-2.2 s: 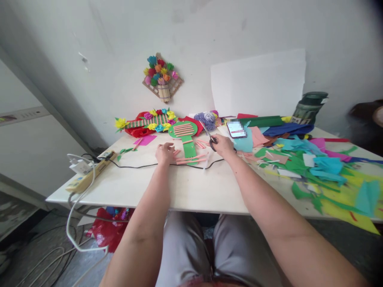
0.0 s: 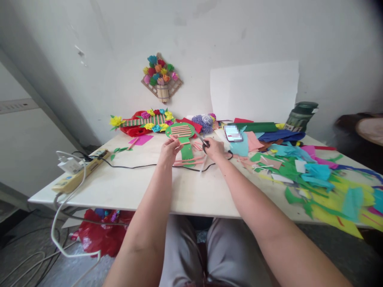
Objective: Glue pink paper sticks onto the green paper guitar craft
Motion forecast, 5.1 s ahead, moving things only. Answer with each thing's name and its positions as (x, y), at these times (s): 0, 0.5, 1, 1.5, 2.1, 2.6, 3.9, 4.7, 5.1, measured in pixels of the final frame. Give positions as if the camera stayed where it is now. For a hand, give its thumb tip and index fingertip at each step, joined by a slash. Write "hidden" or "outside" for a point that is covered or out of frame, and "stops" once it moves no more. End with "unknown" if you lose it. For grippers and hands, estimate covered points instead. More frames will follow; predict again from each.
black-handled scissors: (202, 140) (195, 144) (194, 143) (195, 143) (197, 139) (195, 146) (202, 142) (201, 147) (200, 150)
short pink paper stick: (178, 143) (182, 144) (181, 143) (182, 144) (182, 143) (181, 142) (189, 147) (181, 144) (180, 144)
long pink paper stick: hidden hidden hidden hidden hidden hidden (196, 145) (190, 141) (188, 143)
left hand: (179, 140)/(177, 137) (178, 139)/(179, 144) (177, 140)/(178, 142) (177, 140)/(179, 142) (178, 139)/(179, 142) (185, 143)/(185, 145) (193, 151)/(193, 152) (187, 145)/(185, 149) (186, 145)/(184, 149)
right hand: (205, 146)/(204, 141) (195, 144)/(197, 144) (194, 145)/(197, 145) (196, 145)/(197, 144) (197, 142)/(198, 139) (189, 149)/(190, 141) (195, 145)/(198, 137) (198, 148)/(196, 150) (196, 152)/(195, 154)

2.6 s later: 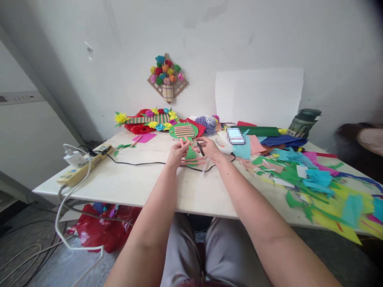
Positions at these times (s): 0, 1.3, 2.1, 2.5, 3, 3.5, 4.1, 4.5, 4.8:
black-handled scissors: (199, 146) (206, 142) (205, 147) (204, 151) (204, 151) (203, 152) (202, 148) (204, 145) (206, 145)
short pink paper stick: (186, 141) (193, 147) (186, 144) (185, 143) (186, 143) (186, 144) (186, 144) (189, 146) (188, 146)
long pink paper stick: hidden (201, 145) (195, 141) (193, 143) (192, 144) (192, 144) (192, 143) (197, 144) (198, 144)
left hand: (190, 143)/(190, 145) (198, 151)/(197, 152) (192, 145)/(189, 149) (191, 145)/(189, 149) (192, 146)/(189, 149) (192, 146)/(191, 149) (192, 145)/(191, 148) (193, 148)/(194, 148) (194, 148)/(194, 148)
right hand: (193, 148)/(195, 141) (200, 145)/(203, 138) (203, 149)/(200, 150) (200, 152)/(199, 154) (200, 151)/(199, 155) (200, 150)/(201, 155) (200, 151)/(199, 154) (200, 153)/(198, 146) (200, 149)/(200, 141)

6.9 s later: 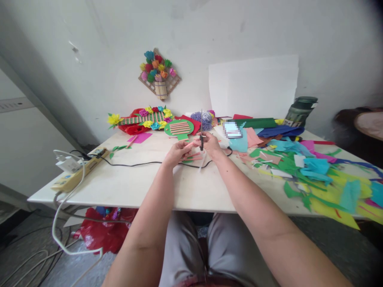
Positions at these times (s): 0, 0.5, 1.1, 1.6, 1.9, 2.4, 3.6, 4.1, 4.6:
black-handled scissors: (202, 138) (201, 137) (201, 137) (192, 145) (192, 146) (190, 144) (195, 142) stops
long pink paper stick: (194, 142) (192, 141) (187, 145) hidden hidden hidden hidden hidden hidden
left hand: (194, 146)/(192, 147) (187, 140)/(186, 141) (185, 141)/(186, 144) (188, 145)/(187, 148) (188, 146)/(188, 149) (189, 147)/(188, 148) (190, 146)/(188, 148) (190, 148)/(189, 149) (199, 155)/(195, 155)
right hand: (194, 141)/(198, 135) (193, 140)/(197, 135) (194, 141)/(198, 135) (191, 153)/(190, 142) (190, 152)/(189, 143) (190, 151)/(188, 143) (191, 151)/(192, 141) stops

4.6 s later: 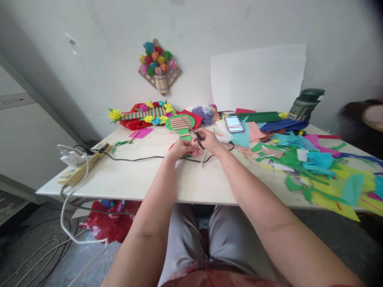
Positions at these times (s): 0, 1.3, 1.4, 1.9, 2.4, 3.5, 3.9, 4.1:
black-handled scissors: (197, 136) (201, 133) (202, 133) (200, 134) (206, 133) (207, 145) stops
right hand: (193, 144)/(194, 133) (195, 137)/(199, 131) (195, 137)/(199, 131) (194, 138)/(198, 130) (200, 137)/(201, 131) (205, 152)/(198, 146) (204, 152)/(197, 147) (202, 150)/(197, 146)

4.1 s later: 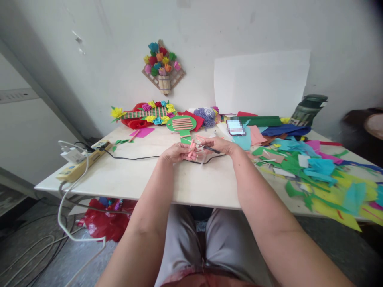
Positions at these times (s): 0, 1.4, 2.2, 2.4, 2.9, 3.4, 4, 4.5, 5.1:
black-handled scissors: (206, 147) (206, 148) (209, 135) (214, 133) (217, 134) (219, 137) (226, 130) (232, 130) (233, 142)
short pink paper stick: (191, 147) (191, 147) (180, 137) (173, 135) (166, 140) (166, 143) (170, 136) (173, 135) (175, 134)
left hand: (194, 150)/(196, 152) (192, 150)/(194, 152) (182, 138)/(184, 138) (176, 134)/(177, 134) (171, 139)/(170, 142) (169, 143)/(167, 143) (171, 134)/(173, 138) (175, 133)/(178, 139) (177, 132)/(177, 134)
right hand: (203, 152)/(198, 147) (203, 153)/(198, 148) (203, 141)/(206, 139) (206, 135)/(210, 135) (208, 132)/(212, 136) (212, 130)/(215, 136) (225, 122)/(222, 128) (226, 130)/(229, 128) (239, 144)/(236, 140)

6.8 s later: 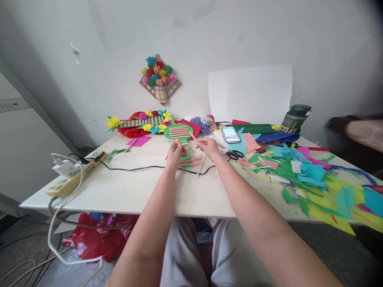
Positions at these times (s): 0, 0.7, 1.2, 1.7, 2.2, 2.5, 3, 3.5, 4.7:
black-handled scissors: (230, 153) (230, 153) (230, 153) (229, 151) (230, 149) (226, 137) (204, 147) (202, 151) (203, 152)
short pink paper stick: (178, 143) (183, 145) (183, 144) (186, 145) (188, 147) stops
long pink paper stick: (194, 139) (189, 147) (189, 147) (194, 143) (197, 145) (196, 144) stops
left hand: (183, 142)/(181, 144) (188, 143)/(187, 147) (186, 142)/(185, 148) (189, 141)/(189, 146) (192, 144)/(192, 148) (191, 145)/(191, 146) (191, 145)/(191, 147) (192, 146)/(189, 149) (193, 148)/(191, 150)
right hand: (196, 143)/(195, 144) (190, 152)/(192, 152) (194, 150)/(195, 151) (232, 148)/(234, 145) (235, 151)/(234, 148) (227, 143)/(226, 139) (201, 156)/(199, 147) (200, 159)/(197, 149) (202, 158)/(198, 152)

